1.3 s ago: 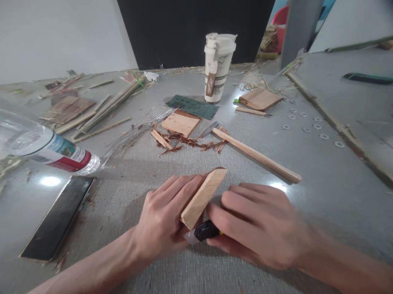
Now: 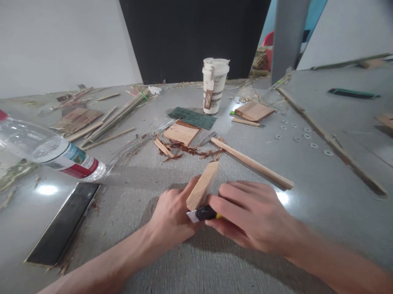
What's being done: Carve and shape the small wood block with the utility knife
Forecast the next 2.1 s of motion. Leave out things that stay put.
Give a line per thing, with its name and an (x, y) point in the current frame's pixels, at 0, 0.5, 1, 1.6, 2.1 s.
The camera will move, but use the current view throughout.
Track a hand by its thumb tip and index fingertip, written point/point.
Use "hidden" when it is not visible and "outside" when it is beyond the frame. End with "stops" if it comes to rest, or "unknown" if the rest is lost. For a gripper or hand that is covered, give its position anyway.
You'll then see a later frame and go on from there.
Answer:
small wood block: (203, 186) (204, 187) (204, 185) (202, 193) (194, 202)
black and yellow utility knife: (208, 213) (210, 213) (210, 210) (241, 176) (232, 182)
right hand: (211, 219)/(213, 209) (211, 218)/(215, 205) (214, 208)/(219, 194) (234, 179)/(235, 173) (217, 191)/(218, 176)

